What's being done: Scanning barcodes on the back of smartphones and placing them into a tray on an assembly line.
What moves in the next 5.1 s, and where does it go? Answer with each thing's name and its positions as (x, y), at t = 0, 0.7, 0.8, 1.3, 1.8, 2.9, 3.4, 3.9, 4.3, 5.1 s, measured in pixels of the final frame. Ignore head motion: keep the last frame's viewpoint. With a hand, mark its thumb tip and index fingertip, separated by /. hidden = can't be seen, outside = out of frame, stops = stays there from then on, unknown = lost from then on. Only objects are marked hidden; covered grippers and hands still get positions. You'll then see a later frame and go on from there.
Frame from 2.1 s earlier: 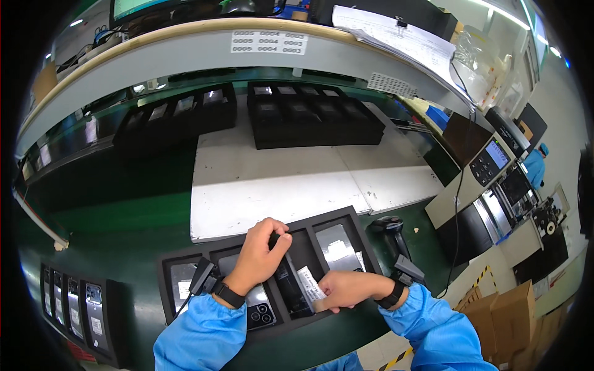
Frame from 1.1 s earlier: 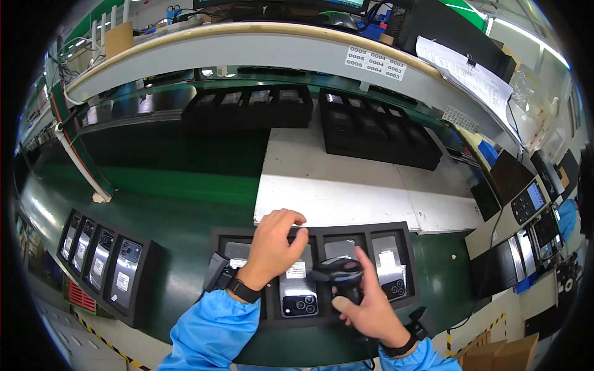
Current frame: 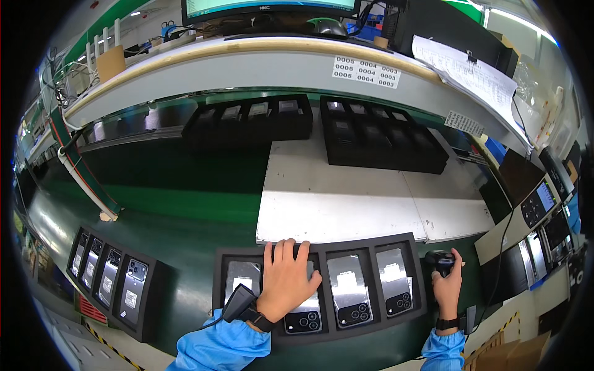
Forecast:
black handheld barcode scanner: (442, 264) (437, 263) (437, 263) (438, 264) (438, 265) (436, 281) (436, 281) (436, 281) (436, 281) (446, 257)
smartphone with barcode sticker: (302, 301) (301, 302) (298, 301) (298, 301) (291, 300) (292, 299) (292, 304) (291, 306) (285, 303) (286, 300)
left hand: (315, 274)/(305, 243) (316, 287)/(304, 243) (316, 290)/(306, 243) (315, 283)/(306, 242) (301, 278)/(299, 249) (303, 271)/(304, 246) (304, 275)/(308, 247) (304, 276)/(306, 244) (293, 278)/(297, 244) (268, 255)/(255, 231)

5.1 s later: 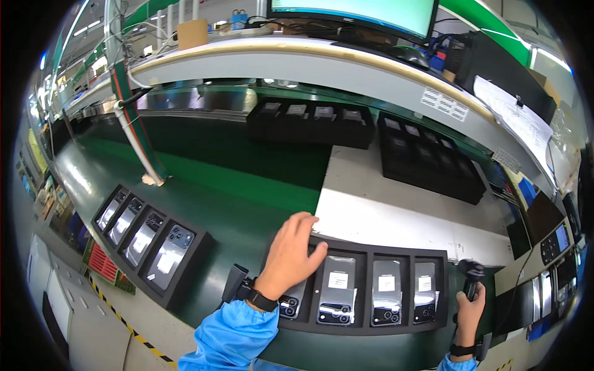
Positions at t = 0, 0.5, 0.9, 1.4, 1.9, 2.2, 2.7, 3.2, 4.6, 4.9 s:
black handheld barcode scanner: (471, 278) (310, 297) (318, 296) (351, 296) (471, 286) (467, 282) (465, 281) (465, 281) (464, 290) (464, 290)
smartphone with barcode sticker: (292, 292) (290, 284) (291, 283) (292, 285) (290, 285) (290, 286) (283, 282) (280, 282) hidden hidden
left hand: (323, 246)/(316, 221) (302, 239)/(294, 220) (304, 241)/(297, 223) (306, 258)/(302, 232) (309, 266)/(305, 232) (309, 264)/(305, 231) (300, 251)/(298, 236) (296, 250)/(295, 239) (273, 242)/(280, 232) (274, 243)/(281, 233)
right hand: (459, 294)/(467, 281) (299, 311)/(299, 307) (306, 314)/(307, 308) (347, 320)/(348, 313) (466, 293)/(473, 289) (461, 291)/(466, 286) (458, 288)/(464, 286) (459, 287)/(464, 285) (543, 279)/(539, 276) (546, 270)/(537, 274)

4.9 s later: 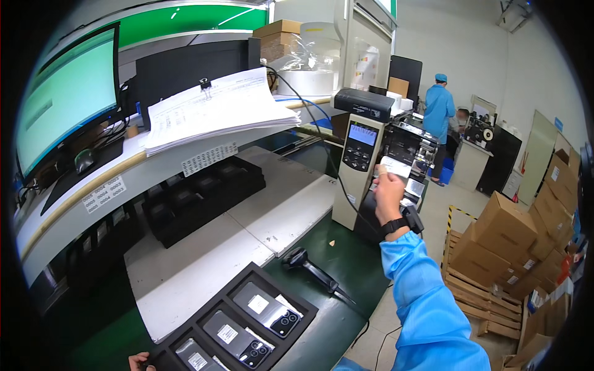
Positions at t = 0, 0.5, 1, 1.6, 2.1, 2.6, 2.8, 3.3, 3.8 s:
black foam phone tray: (215, 347) (215, 347) (215, 347) (215, 347) (210, 339) (215, 283) (213, 220) (202, 193) (197, 189)
smartphone with barcode sticker: (236, 339) (236, 339) (236, 339) (236, 339) (222, 324) (234, 260) (233, 201) hidden hidden
smartphone with barcode sticker: (199, 359) (199, 359) (199, 359) (199, 359) (200, 362) (201, 303) (192, 233) hidden hidden
smartphone with barcode sticker: hidden outside outside outside outside (174, 348) (152, 266) hidden hidden
white printed barcode label: (394, 169) (351, 188) outside outside outside (201, 345) (172, 261) hidden hidden
left hand: (152, 368)/(147, 359) (158, 369)/(146, 353) (161, 366)/(149, 356) (164, 363)/(139, 352) (141, 358)/(149, 365) (121, 336)/(138, 338) (167, 352)/(169, 356) (195, 365)/(194, 367) (198, 366)/(196, 368)
right hand: (381, 166)/(375, 176) (335, 211)/(328, 217) outside (297, 303)/(302, 279) (292, 267)/(281, 260) (262, 283)/(263, 263) (245, 216)/(249, 204) (225, 176)/(223, 174) (224, 173)/(229, 181)

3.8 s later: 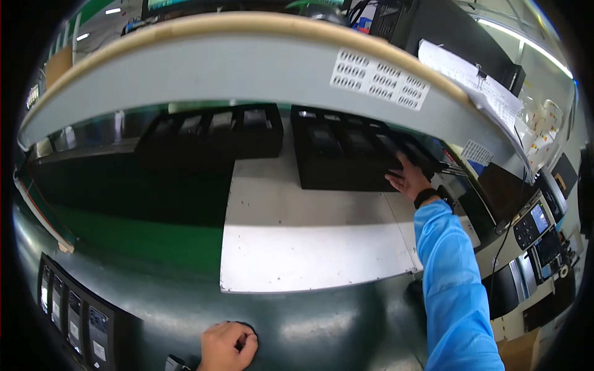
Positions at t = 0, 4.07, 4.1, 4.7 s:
black foam phone tray: (82, 317) (123, 355) (131, 361) outside
left hand: (254, 337)/(249, 338) outside outside outside
right hand: (401, 153)/(395, 163) (328, 323)/(330, 321) stops

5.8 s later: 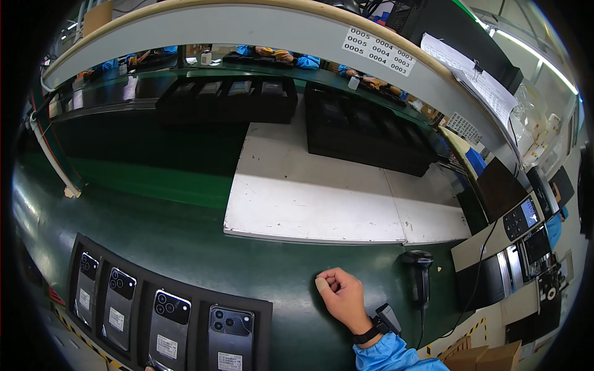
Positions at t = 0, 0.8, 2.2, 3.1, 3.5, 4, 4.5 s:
black foam phone tray: (152, 317) (152, 316) (177, 305) (171, 307) (180, 319) (201, 338) (232, 336)
left hand: (148, 367)/(160, 364) (62, 300)/(67, 293) (94, 272)/(105, 263) (149, 232)/(144, 245) (170, 252)/(165, 255) (241, 298)/(232, 295) (319, 316)/(308, 300)
right hand: (318, 279)/(321, 281) (304, 307)/(304, 302) (287, 363)/(272, 334) outside/(233, 363) (289, 333)/(281, 318) (306, 341)/(300, 323) (362, 345)/(354, 335)

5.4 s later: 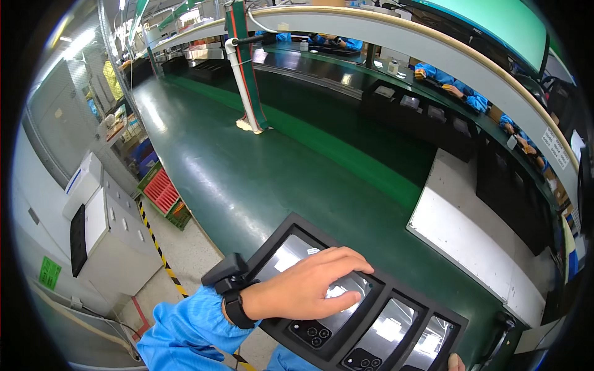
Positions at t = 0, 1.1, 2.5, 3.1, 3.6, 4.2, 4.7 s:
black handheld barcode scanner: (499, 334) (508, 329) (459, 342) (495, 323) (491, 319) (489, 323) (487, 324)
black foam phone tray: (357, 311) (366, 254) (387, 274) stops
left hand: (354, 296)/(368, 268) (253, 214)/(261, 224) (469, 297)/(473, 289) (470, 303)/(469, 293) (479, 298)/(478, 286) stops
right hand: (455, 354)/(441, 358) (506, 332)/(480, 319) (462, 350)/(456, 341) (490, 328)/(496, 321) (487, 330)/(495, 326) stops

